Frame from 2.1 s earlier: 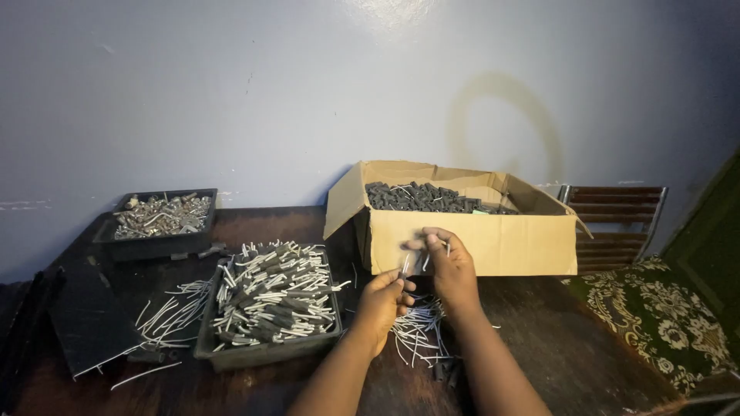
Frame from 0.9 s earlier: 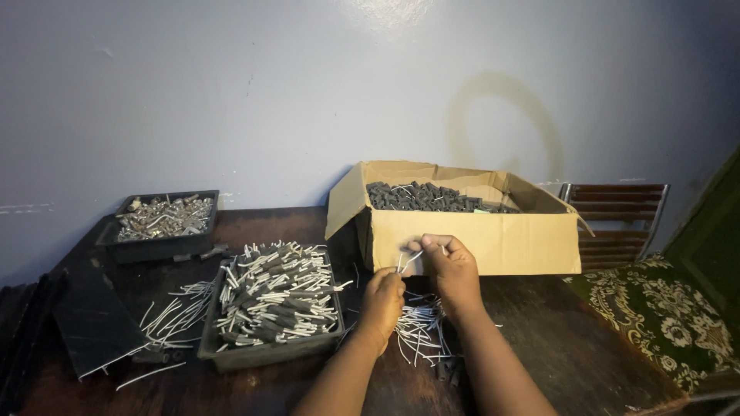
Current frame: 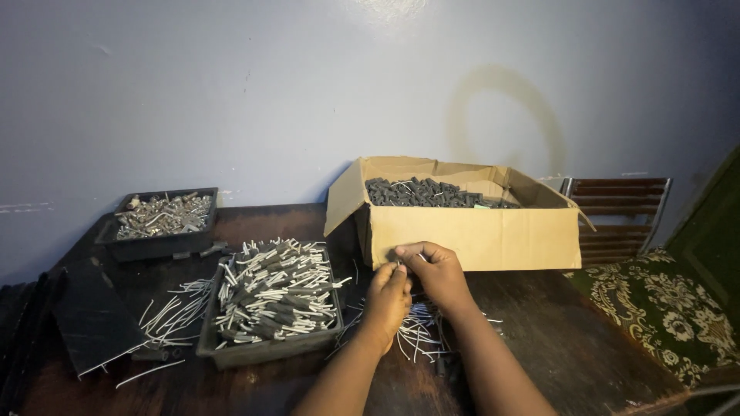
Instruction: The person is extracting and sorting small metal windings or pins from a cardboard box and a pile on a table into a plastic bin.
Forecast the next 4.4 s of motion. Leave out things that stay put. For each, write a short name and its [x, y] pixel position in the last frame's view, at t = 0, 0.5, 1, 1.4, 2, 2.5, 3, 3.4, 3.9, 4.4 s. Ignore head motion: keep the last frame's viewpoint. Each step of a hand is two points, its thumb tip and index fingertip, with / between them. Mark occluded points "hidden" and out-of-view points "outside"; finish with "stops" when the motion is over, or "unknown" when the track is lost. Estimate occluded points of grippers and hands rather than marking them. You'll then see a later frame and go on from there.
bundle of white wires with black sleeve: [399, 265] [392, 258] [405, 261] [404, 260] [404, 259] [402, 259] [293, 251] hidden hidden hidden
left hand: [404, 268]/[409, 269] [392, 263]/[404, 263] [402, 278]/[405, 256] [400, 275]/[403, 257] [409, 275]/[402, 250] [401, 261]/[408, 248] [276, 260]/[299, 243] [287, 286]/[305, 267] [354, 285]/[367, 277] [402, 203]/[414, 200]
right hand: [400, 253]/[394, 254] [422, 244]/[403, 240] [427, 232]/[405, 230] [422, 236]/[405, 237] [406, 236]/[393, 249] [407, 247]/[394, 236] [404, 244]/[393, 242] [393, 253]/[386, 252] [397, 283]/[395, 288] [481, 203]/[484, 197]

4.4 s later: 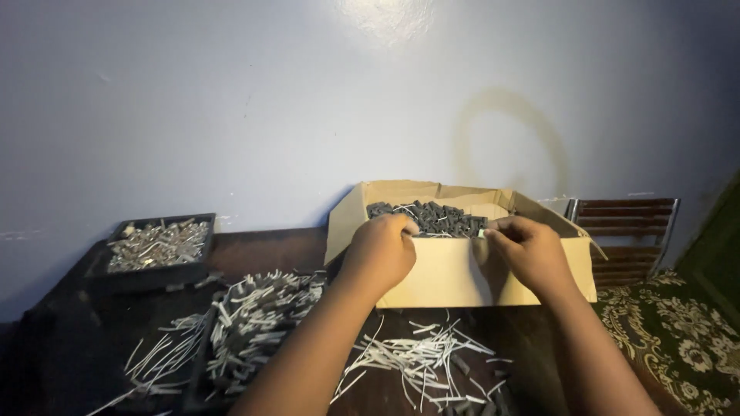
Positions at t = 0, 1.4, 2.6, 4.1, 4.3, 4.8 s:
left hand: [403, 236]/[416, 232] [417, 242]/[417, 241] [431, 215]/[432, 214] [429, 215]/[431, 220] [431, 220]/[432, 225] [426, 232]/[428, 231]
right hand: [486, 234]/[489, 228] [456, 258]/[454, 258] [446, 217]/[443, 212] [456, 244]/[448, 243] [465, 261]/[463, 260] [475, 257]/[474, 260]

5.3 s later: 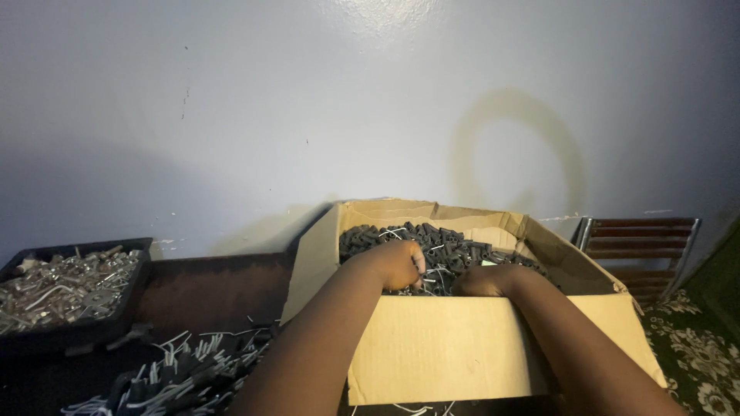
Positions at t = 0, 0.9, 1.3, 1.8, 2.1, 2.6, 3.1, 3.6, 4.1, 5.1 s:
bundle of white wires with black sleeve: [419, 267] [423, 266] [433, 254] [432, 255] [436, 260] [444, 242] [433, 209] [451, 334] outside outside
left hand: [418, 277]/[421, 275] [434, 274]/[422, 273] [428, 255]/[433, 259] [430, 265]/[430, 241] [437, 276]/[431, 268] [435, 260]/[427, 270] [435, 227]/[437, 240] [448, 362]/[453, 353] outside outside
right hand: [460, 302]/[461, 303] [442, 280]/[456, 292] [442, 246]/[446, 263] [442, 263]/[439, 254] [443, 257]/[440, 250] [480, 215]/[477, 236] [507, 232]/[477, 228] [506, 336]/[468, 296] [431, 400]/[388, 398] [433, 389]/[410, 385]

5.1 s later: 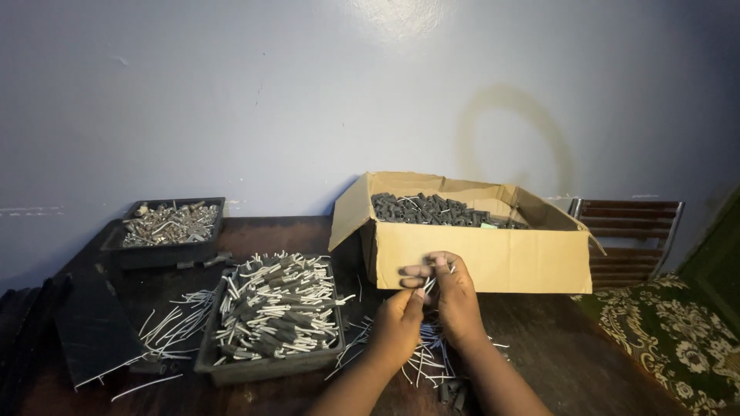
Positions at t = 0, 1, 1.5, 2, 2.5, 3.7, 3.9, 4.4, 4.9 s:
left hand: [418, 293]/[428, 308] [424, 303]/[429, 286] [421, 305]/[420, 277] [425, 301]/[415, 289] [419, 299]/[417, 282] [416, 303]/[420, 285] [416, 302]/[414, 286] [420, 306]/[412, 291] [421, 307]/[414, 295]
right hand: [440, 259]/[425, 260] [429, 276]/[431, 273] [434, 274]/[436, 275] [438, 272]/[440, 275] [426, 281]/[428, 283] [437, 272]/[436, 261] [428, 277]/[427, 266] [427, 283]/[427, 278] [428, 280]/[429, 274]

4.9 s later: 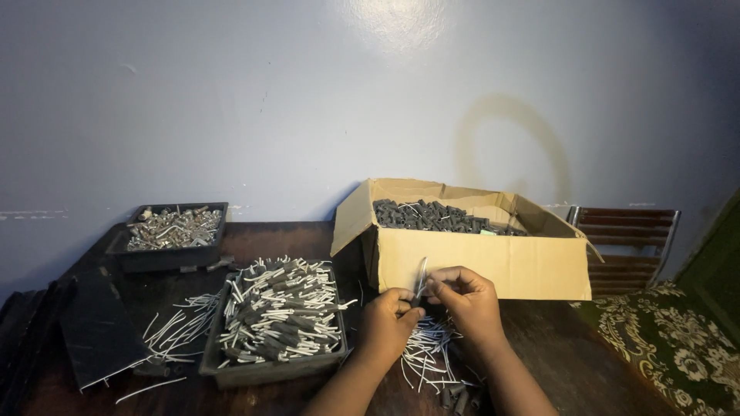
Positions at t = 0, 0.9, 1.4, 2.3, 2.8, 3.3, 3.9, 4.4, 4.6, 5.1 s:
bundle of white wires with black sleeve: [419, 285] [407, 279] [408, 280] [413, 285] [419, 286] [431, 287] [435, 284] [379, 304] [283, 318] [236, 310]
left hand: [423, 311]/[416, 299] [406, 297]/[403, 283] [405, 299]/[401, 287] [409, 304]/[405, 294] [416, 303]/[414, 291] [429, 301]/[425, 284] [425, 293]/[417, 293] [364, 320]/[363, 315] [273, 329]/[270, 316] [231, 326]/[224, 333]
right hand: [430, 284]/[431, 278] [429, 324]/[420, 318] [419, 332]/[415, 331] [439, 288]/[454, 281] [436, 289]/[439, 286] [439, 285]/[446, 259] [441, 287]/[447, 256] [418, 307]/[411, 287] [420, 299]/[413, 287] [407, 307]/[403, 296]

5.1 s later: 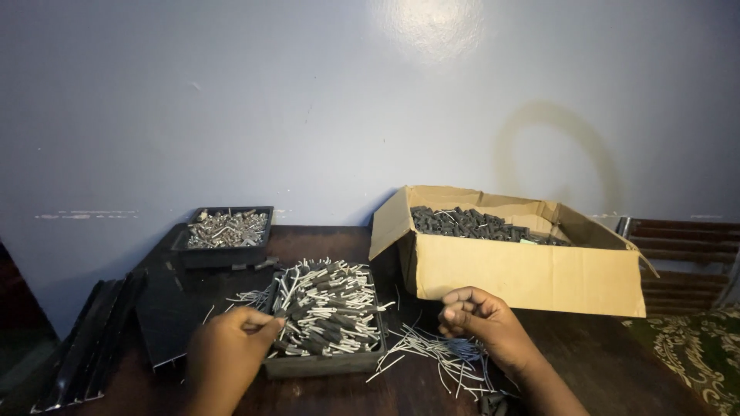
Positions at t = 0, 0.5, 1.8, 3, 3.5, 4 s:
left hand: [280, 322]/[273, 329] [271, 321]/[278, 303] [424, 347]/[429, 351] [466, 357]/[472, 341] [477, 359]/[476, 350] [476, 362]/[469, 359]
right hand: [447, 314]/[443, 303] [445, 318]/[442, 308] [459, 336]/[459, 330] [499, 356]/[498, 354] [495, 352]/[501, 357] [499, 351]/[495, 339]

